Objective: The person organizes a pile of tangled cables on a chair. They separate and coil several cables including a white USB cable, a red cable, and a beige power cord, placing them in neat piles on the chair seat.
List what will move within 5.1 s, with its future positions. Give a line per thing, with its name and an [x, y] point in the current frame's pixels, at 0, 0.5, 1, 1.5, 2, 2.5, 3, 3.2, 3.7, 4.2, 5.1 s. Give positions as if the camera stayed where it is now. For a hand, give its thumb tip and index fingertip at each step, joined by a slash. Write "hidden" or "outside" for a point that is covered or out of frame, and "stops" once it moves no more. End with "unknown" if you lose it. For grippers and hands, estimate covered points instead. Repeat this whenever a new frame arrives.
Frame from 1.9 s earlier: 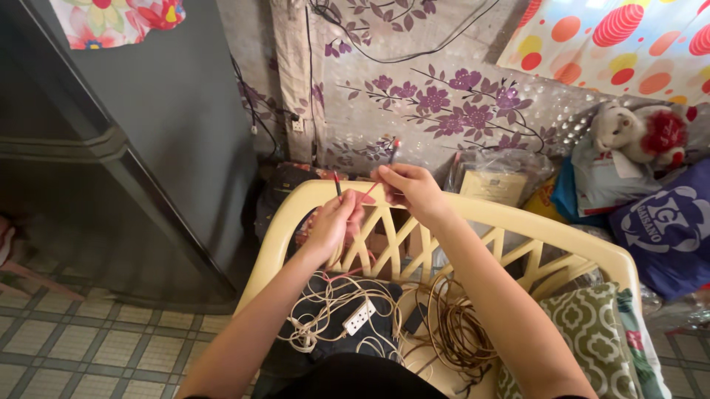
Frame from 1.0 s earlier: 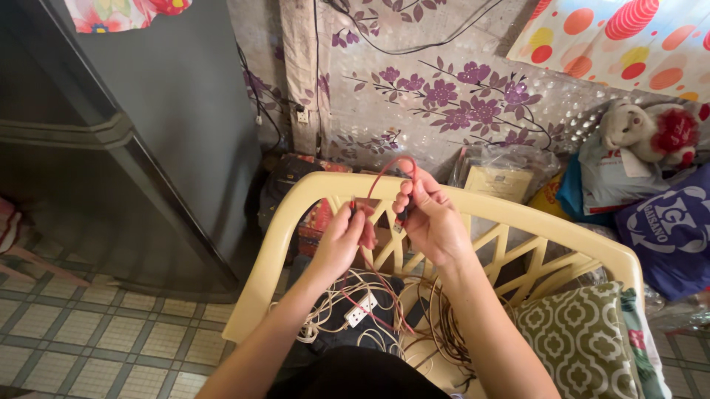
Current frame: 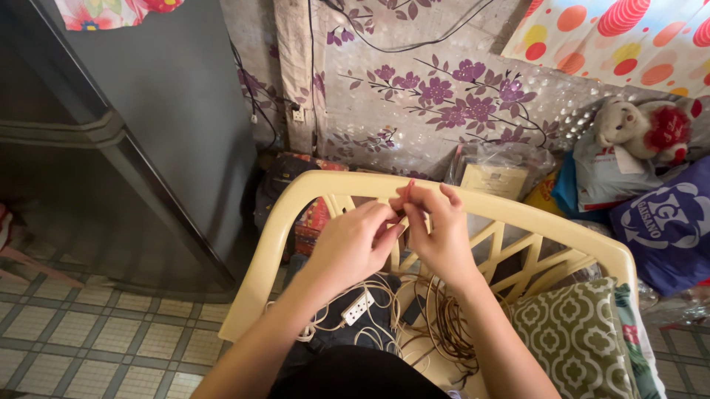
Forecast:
red USB cable: [408, 194] [395, 226] [398, 224] [410, 202] [392, 208] [392, 225] [397, 208] [403, 199] [380, 209] [366, 216] [353, 186]
left hand: [397, 227]/[392, 220] [389, 219]/[387, 219] [379, 202]/[382, 201] [377, 218]/[380, 204] [385, 235]/[371, 231] [374, 205]/[369, 208] [365, 208]/[367, 204] [372, 221]/[369, 221] [369, 238]/[358, 238] [345, 200]/[347, 206] [342, 205]/[341, 201]
right hand: [410, 207]/[405, 195] [407, 223]/[388, 231] [409, 216]/[390, 216] [423, 195]/[400, 182] [390, 229]/[386, 203] [404, 235]/[384, 222] [417, 206]/[401, 204] [405, 205]/[392, 184] [390, 232]/[374, 209] [375, 232]/[350, 215] [346, 209]/[341, 186]

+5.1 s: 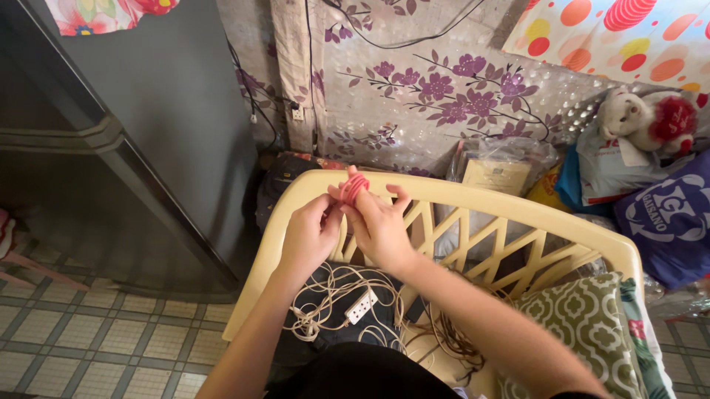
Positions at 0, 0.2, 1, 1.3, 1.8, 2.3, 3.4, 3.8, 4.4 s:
red USB cable: [354, 187] [349, 188] [361, 224] [366, 221] [386, 207] [380, 218] [407, 205] [388, 233] [397, 225]
left hand: [343, 206]/[341, 202] [344, 209]/[339, 210] [346, 215]/[346, 215] [349, 207]/[350, 212] [362, 223]/[359, 226] [365, 229]/[355, 228] [379, 231]/[378, 230] [378, 240]/[362, 230] [372, 213]/[393, 223]
right hand: [347, 210]/[341, 187] [360, 213]/[345, 190] [367, 233]/[347, 225] [375, 228]/[354, 216] [391, 208]/[380, 188] [384, 240]/[386, 235] [399, 220]/[397, 197] [389, 255]/[385, 247] [406, 241]/[393, 231]

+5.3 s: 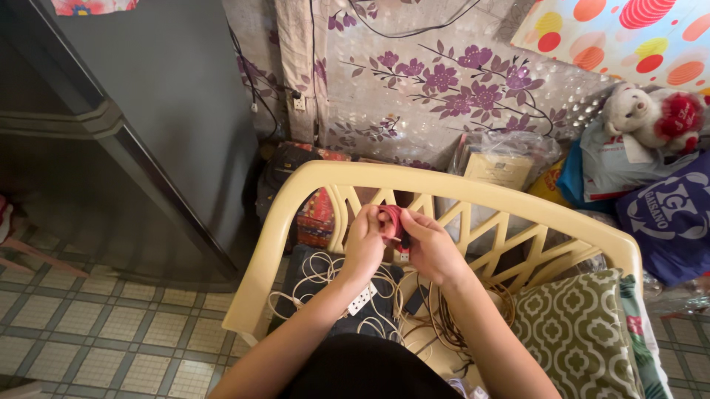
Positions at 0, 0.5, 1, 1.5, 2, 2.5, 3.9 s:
red USB cable: [393, 222] [389, 217] [398, 208] [396, 209] [397, 219] [381, 219] [359, 214]
left hand: [374, 206]/[388, 218] [376, 205]/[376, 208] [387, 207]/[386, 205] [391, 211]/[388, 204] [387, 211]/[389, 207] [371, 202]/[383, 204] [338, 200]/[339, 196]
right hand: [407, 212]/[388, 216] [406, 219]/[394, 217] [412, 218]/[406, 208] [400, 222]/[405, 207] [396, 229]/[393, 213] [392, 241]/[382, 233] [368, 220]/[360, 210]

